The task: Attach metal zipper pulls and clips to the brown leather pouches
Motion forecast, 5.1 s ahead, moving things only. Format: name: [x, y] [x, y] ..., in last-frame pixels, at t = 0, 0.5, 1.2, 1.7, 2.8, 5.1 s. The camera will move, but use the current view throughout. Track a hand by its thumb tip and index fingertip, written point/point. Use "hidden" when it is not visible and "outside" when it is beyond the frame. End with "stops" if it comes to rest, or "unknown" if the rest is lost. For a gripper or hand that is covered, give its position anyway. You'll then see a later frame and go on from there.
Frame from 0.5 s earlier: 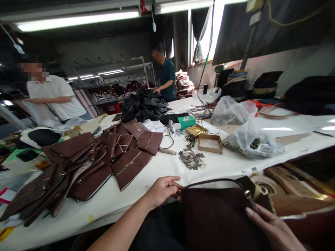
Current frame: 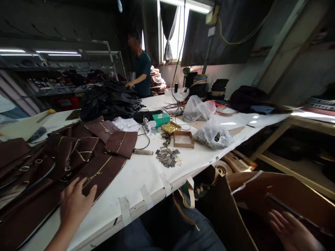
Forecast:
brown leather pouch: [99, 174] [96, 179] [119, 182] [122, 183] stops
gold metal clasp: hidden hidden [133, 170] [129, 191] [128, 205] [129, 211]
left hand: [94, 183]/[88, 178] [88, 187]/[77, 180] [119, 192]/[115, 185] [133, 200]/[127, 184] [122, 209]/[126, 192] [131, 212]/[129, 205]
right hand: [281, 206]/[278, 211] [164, 145]/[162, 143] [135, 169]/[136, 167] [131, 192]/[133, 177] [136, 212]/[133, 195] unknown

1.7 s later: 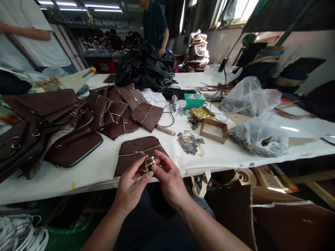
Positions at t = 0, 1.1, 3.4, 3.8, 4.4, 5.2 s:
brown leather pouch: [140, 153] [140, 153] [140, 153] [140, 153] [140, 157] [139, 170]
gold metal clasp: [149, 163] [148, 176] [148, 182] [146, 182] [149, 154] [144, 158]
left hand: [151, 173]/[148, 156] [142, 177]/[147, 163] [150, 183]/[149, 176] [146, 176]/[147, 176] [136, 145]/[135, 140] [134, 158]/[139, 151]
right hand: [153, 166]/[155, 152] [155, 186]/[154, 169] unknown

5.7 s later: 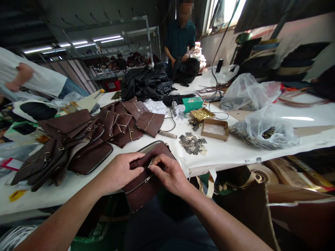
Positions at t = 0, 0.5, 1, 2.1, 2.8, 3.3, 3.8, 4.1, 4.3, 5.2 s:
brown leather pouch: [147, 178] [154, 184] [153, 185] [149, 202] [146, 197] [140, 196] [141, 191] [145, 193] [141, 197] [111, 165]
gold metal clasp: [151, 164] [156, 169] [154, 169] [154, 173] [157, 174] [153, 173] [152, 178] [148, 185] [146, 188] hidden
left hand: [144, 167]/[149, 158] [149, 172]/[158, 160] [149, 172]/[158, 162] [147, 179]/[154, 171] [146, 181]/[154, 176] [145, 179]/[151, 177] [149, 190]/[150, 179] [145, 186]/[149, 180] [142, 187]/[145, 186] [113, 179]/[120, 176]
right hand: [150, 166]/[153, 169] [157, 171]/[161, 175] [155, 171]/[159, 177] [153, 174]/[159, 175] [154, 177]/[158, 176] [148, 174]/[156, 176] [150, 182]/[155, 183] [154, 179]/[151, 172] [148, 185]/[144, 184] [117, 168]/[118, 162]

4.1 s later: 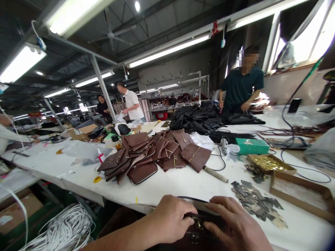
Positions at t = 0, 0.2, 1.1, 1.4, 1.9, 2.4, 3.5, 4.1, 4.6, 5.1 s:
brown leather pouch: [196, 231] [192, 234] [172, 186] [174, 195] [191, 214] [190, 211] [186, 207] [186, 212] stops
silver metal backing plate: hidden hidden hidden hidden hidden hidden hidden [207, 220] [204, 224] [206, 227]
left hand: [196, 223]/[199, 219] [193, 223]/[195, 224] [173, 199]/[177, 199] [193, 234]/[188, 218] outside/[207, 238] outside/[211, 237] [207, 234]/[205, 230] outside/[209, 234] outside/[209, 235] outside/[211, 235]
right hand: [206, 221]/[203, 211] [199, 225]/[193, 220] [177, 191]/[175, 186] [187, 200]/[183, 204] [212, 225]/[212, 229] [213, 231]/[214, 237] [233, 180]/[233, 181] [208, 217]/[206, 219] [208, 225]/[205, 226] [209, 226]/[205, 225]

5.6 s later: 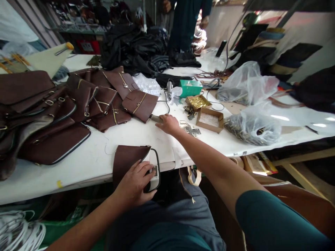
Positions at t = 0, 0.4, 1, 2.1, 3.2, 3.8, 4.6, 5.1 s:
brown leather pouch: [133, 165] [132, 163] [131, 164] [132, 165] [167, 192] [160, 182] [164, 177] [165, 178]
silver metal backing plate: [154, 171] [153, 171] [151, 173] [152, 174] [154, 179] [145, 172] stops
metal hand tool with wrapped handle: [158, 120] [166, 136] [159, 154] [169, 164] [159, 144] [160, 154] [157, 155] [157, 158]
left hand: [153, 188]/[158, 173] [154, 187]/[156, 173] [153, 187]/[156, 174] [153, 190]/[155, 175] [156, 185]/[155, 193] [149, 171]/[153, 175] [159, 175]/[155, 174] [159, 176]/[156, 175]
right hand: [157, 124]/[159, 119] [168, 124]/[162, 130] [152, 142]/[156, 151] [158, 163]/[163, 171] [142, 157]/[148, 160] [147, 145]/[151, 152] [140, 148]/[145, 154] [135, 158]/[142, 164]

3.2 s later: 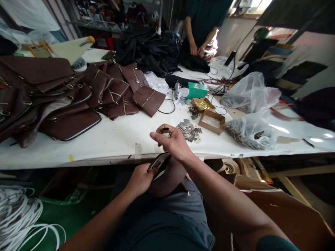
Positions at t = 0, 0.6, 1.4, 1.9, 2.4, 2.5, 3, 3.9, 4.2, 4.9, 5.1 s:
brown leather pouch: [167, 176] [162, 167] [165, 164] [166, 164] [160, 175] [156, 174] [151, 175] [149, 171] stops
silver metal backing plate: [157, 164] [149, 157] [149, 159] [150, 159] [144, 164] [140, 163] [153, 155] [155, 157] hidden hidden hidden
metal hand tool with wrapped handle: [165, 134] [164, 144] [161, 145] [161, 147] [157, 116] [160, 118] [155, 126] stops
strip of paper-backed tape: [195, 168] [195, 168] [195, 168] [195, 168] [195, 168] [195, 168] [206, 164] [196, 167] [194, 166] [197, 170] [198, 169]
left hand: [158, 169]/[156, 176] [153, 156]/[155, 161] [161, 161]/[158, 161] [162, 162]/[158, 162] [154, 174]/[149, 167] [150, 174]/[144, 166] [153, 168]/[151, 163] [155, 165]/[155, 160] [157, 163]/[154, 160] [158, 157]/[157, 151] [159, 157]/[159, 153]
right hand: [152, 137]/[156, 142] [155, 130]/[158, 138] [149, 132]/[153, 139] [145, 139]/[150, 146] [154, 116]/[158, 116] [161, 120]/[166, 113] [209, 163]/[205, 164] [160, 158]/[163, 159] [159, 157]/[162, 158] [162, 155]/[164, 156] [163, 156]/[164, 157]

